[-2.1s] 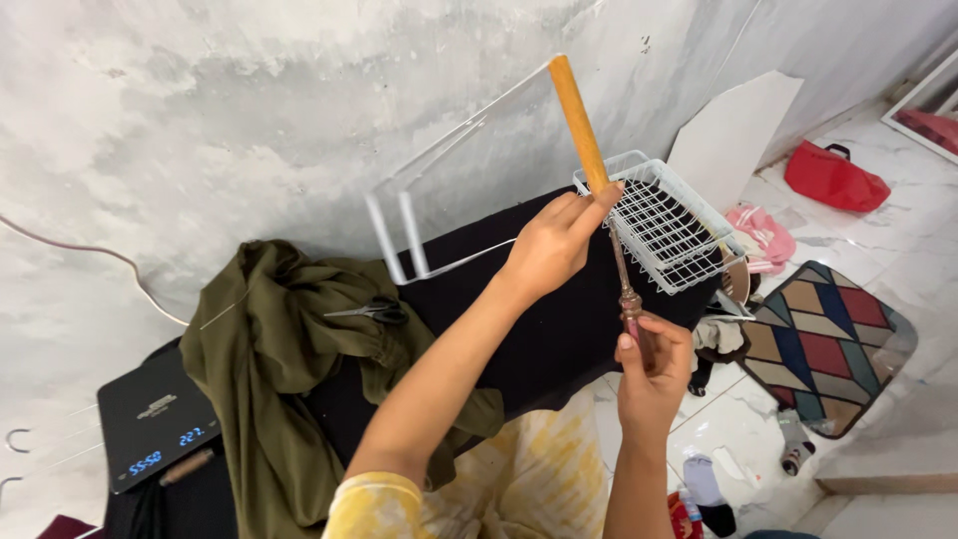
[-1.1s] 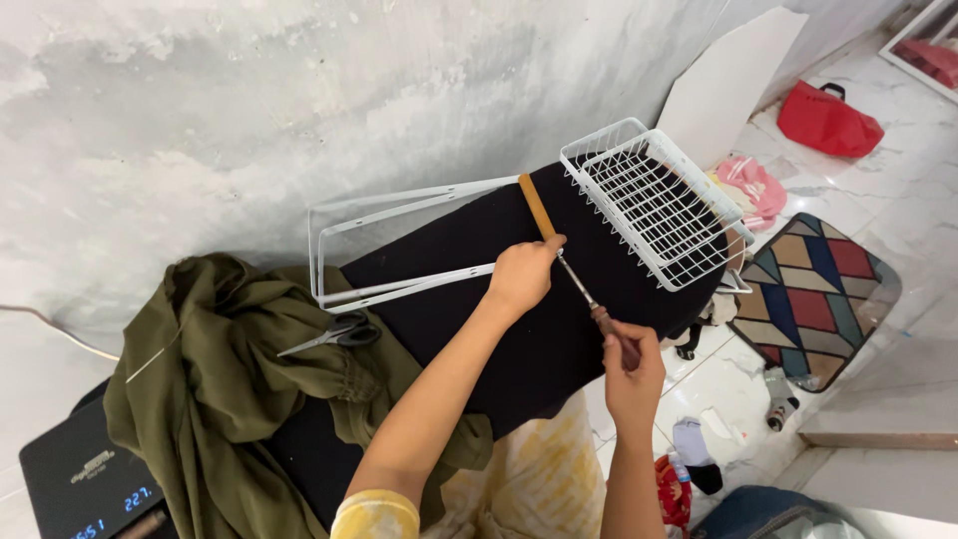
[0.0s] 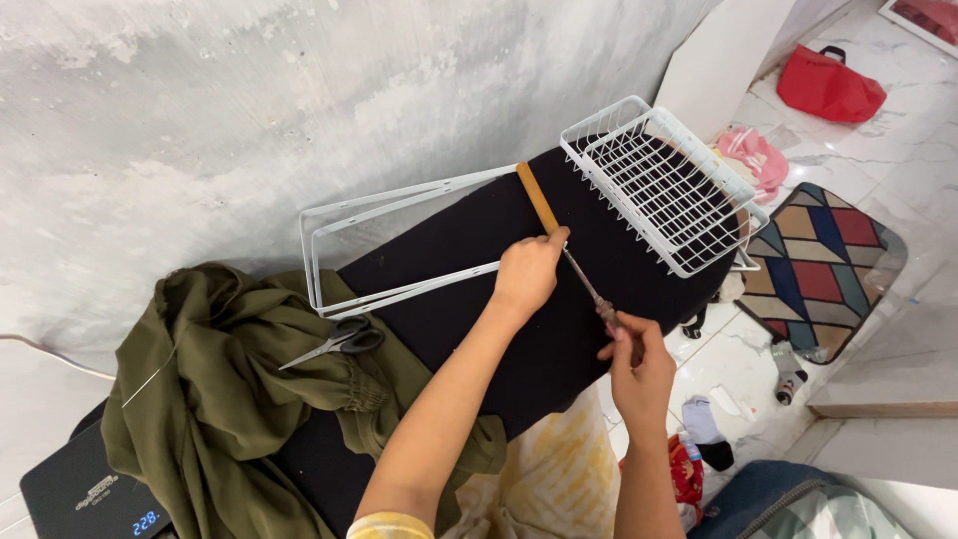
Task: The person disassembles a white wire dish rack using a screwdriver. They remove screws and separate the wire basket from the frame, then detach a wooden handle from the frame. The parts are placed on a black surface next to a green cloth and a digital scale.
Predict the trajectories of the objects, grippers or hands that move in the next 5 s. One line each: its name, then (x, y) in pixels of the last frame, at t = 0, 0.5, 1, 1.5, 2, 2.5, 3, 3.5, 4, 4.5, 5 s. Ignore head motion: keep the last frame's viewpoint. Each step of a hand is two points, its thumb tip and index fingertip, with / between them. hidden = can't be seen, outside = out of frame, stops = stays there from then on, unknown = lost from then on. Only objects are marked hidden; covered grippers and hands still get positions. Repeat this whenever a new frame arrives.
wooden handle: (539, 201) (539, 202) (535, 201) (538, 202) (534, 186) (311, 172) (118, 159) (323, 183) (335, 191) (352, 313) (367, 305)
white metal rack frame: (415, 243) (414, 244) (415, 242) (412, 241) (410, 234) (254, 226) (324, 257) (406, 293) (493, 201) (481, 256) (485, 251)
small metal screw: (564, 247) (564, 250) (558, 250) (556, 258) (554, 268) (466, 343) (463, 357) stops
left hand: (545, 261)/(563, 228) (543, 261)/(564, 229) (547, 262)/(562, 231) (555, 259)/(563, 235) (545, 245)/(565, 209) (318, 197)/(308, 169) (96, 259)/(68, 215) (191, 235)/(201, 203) (242, 237)/(233, 179) (432, 365)/(416, 358) (435, 365)/(420, 350)
right hand: (620, 330)/(618, 318) (624, 327)/(627, 305) (560, 258)/(569, 259) (558, 260)/(568, 263) (559, 272)/(569, 270) (478, 345)/(487, 342) (501, 316)/(501, 302) (475, 223)/(478, 205) (493, 228)/(551, 203) (486, 305)/(506, 264) (618, 314)/(621, 282)

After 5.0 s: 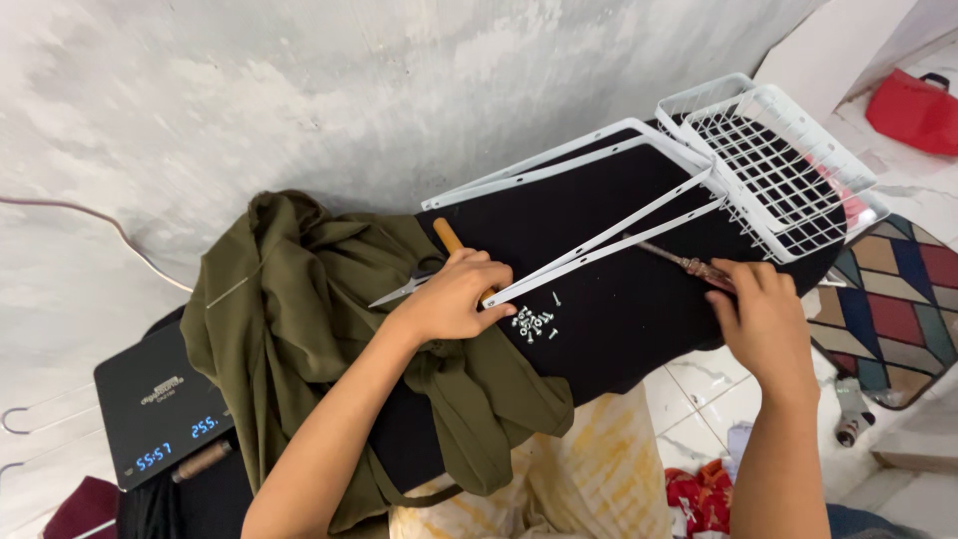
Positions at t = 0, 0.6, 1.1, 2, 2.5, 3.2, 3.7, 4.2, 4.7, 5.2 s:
pink-handled screwdriver: (696, 268) (698, 345) (602, 381) (598, 382) (595, 372) (582, 387) (596, 379) (603, 368) (585, 383) (601, 367)
wooden handle: (454, 244) (470, 253) (464, 249) (458, 263) (457, 263) (456, 271) stops
left hand: (512, 316)/(499, 298) (491, 319)/(502, 303) (505, 314)/(519, 289) (519, 329)/(525, 299) (517, 328)/(526, 294) (520, 329)/(524, 297) (524, 325)/(525, 297) (523, 323)/(528, 298) (519, 318)/(525, 296) (527, 326)/(528, 299)
right hand: (707, 296)/(716, 264) (711, 385)/(730, 361) (630, 415)/(636, 391) (627, 406)/(627, 388) (620, 390)/(639, 375) (604, 426)/(619, 406) (621, 411)/(641, 387) (637, 393)/(658, 364) (619, 420)/(624, 416) (631, 389)/(652, 369)

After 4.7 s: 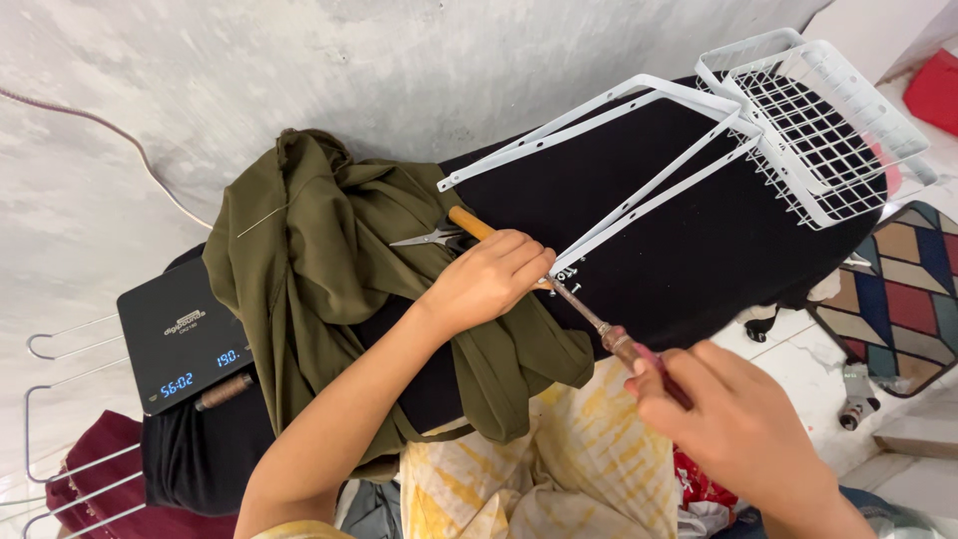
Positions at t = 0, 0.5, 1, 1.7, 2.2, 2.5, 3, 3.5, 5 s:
pink-handled screwdriver: (615, 338) (631, 325) (621, 333) (622, 336) (630, 333) (622, 343) (633, 345) (604, 367) (614, 357)
left hand: (541, 278)/(549, 255) (549, 287)/(552, 259) (542, 281)/(550, 259) (544, 286)/(549, 260) (544, 287)/(552, 259) (542, 285)/(551, 259) (551, 303)/(543, 279) (552, 296)/(539, 283) (556, 296)/(540, 283)
right hand: (642, 383)/(650, 378) (656, 353)/(680, 334) (639, 376)/(653, 339) (656, 380)/(654, 362) (651, 372)/(658, 347) (654, 393)/(649, 368) (656, 370)/(676, 351) (627, 415)/(627, 403) (635, 402)/(641, 381)

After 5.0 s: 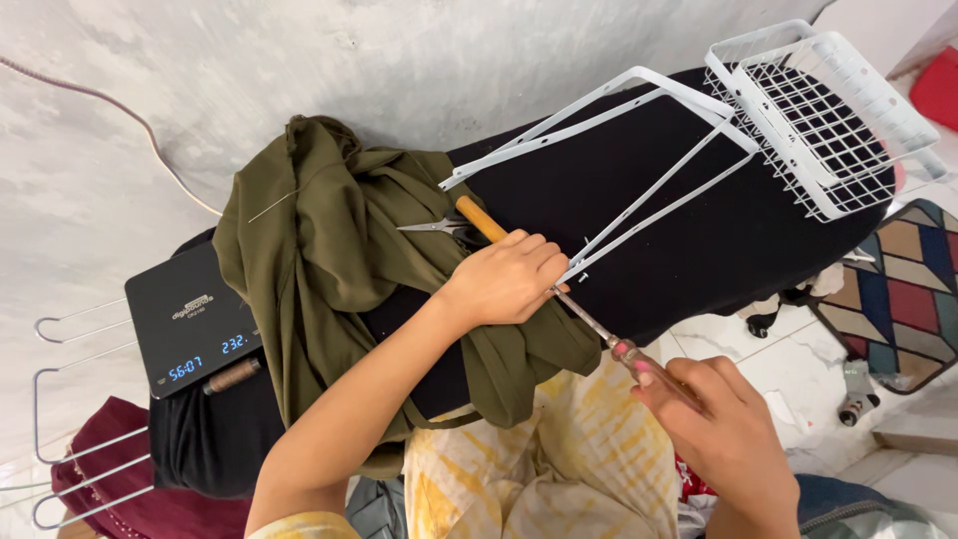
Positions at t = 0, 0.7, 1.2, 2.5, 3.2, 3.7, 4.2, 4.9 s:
pink-handled screwdriver: (621, 350) (629, 348) (640, 335) stops
right hand: (641, 395)/(647, 374) (644, 386)/(652, 362) (680, 353)/(687, 345) (651, 370)/(676, 355) (659, 378)/(667, 362) (675, 358)/(689, 350) (660, 370)/(689, 341) (660, 373)/(666, 354)

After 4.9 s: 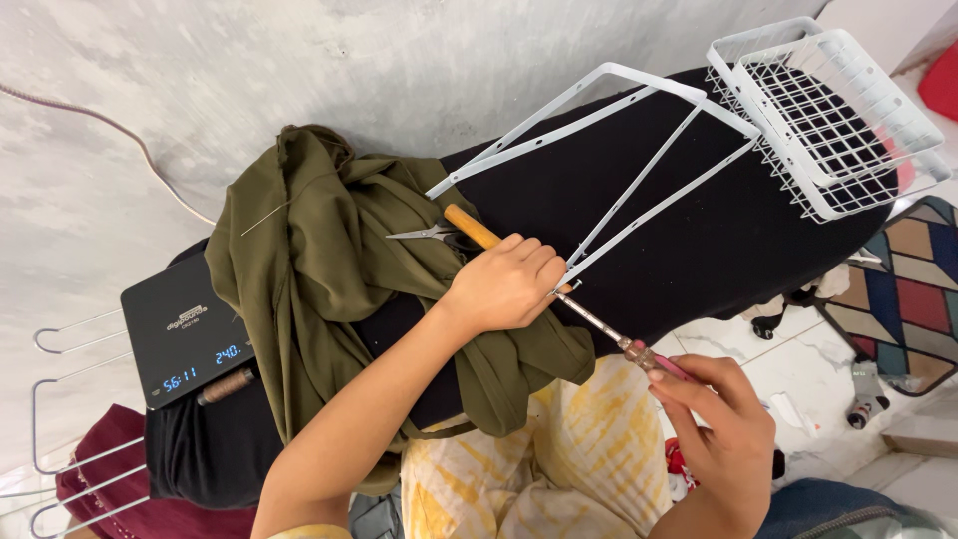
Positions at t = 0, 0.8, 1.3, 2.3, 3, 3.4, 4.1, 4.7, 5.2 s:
right hand: (654, 385)/(659, 366) (657, 382)/(660, 360) (678, 366)/(670, 343) (662, 368)/(689, 345) (650, 378)/(669, 362) (685, 359)/(684, 345) (660, 374)/(684, 342) (659, 377)/(669, 360) (659, 380)/(664, 366)

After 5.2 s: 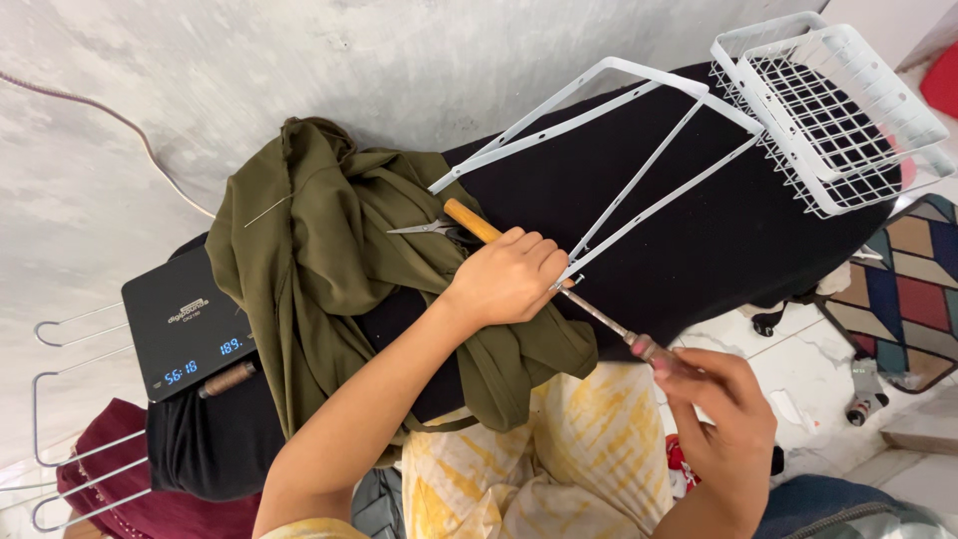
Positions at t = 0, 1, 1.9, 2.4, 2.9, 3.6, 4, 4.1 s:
pink-handled screwdriver: (642, 347) (644, 348) (653, 348) (672, 266) stops
right hand: (663, 379)/(668, 364) (664, 377)/(673, 361) (672, 377)/(674, 367) (679, 288)/(689, 278) (557, 291)/(572, 293) (563, 296)/(573, 295) stops

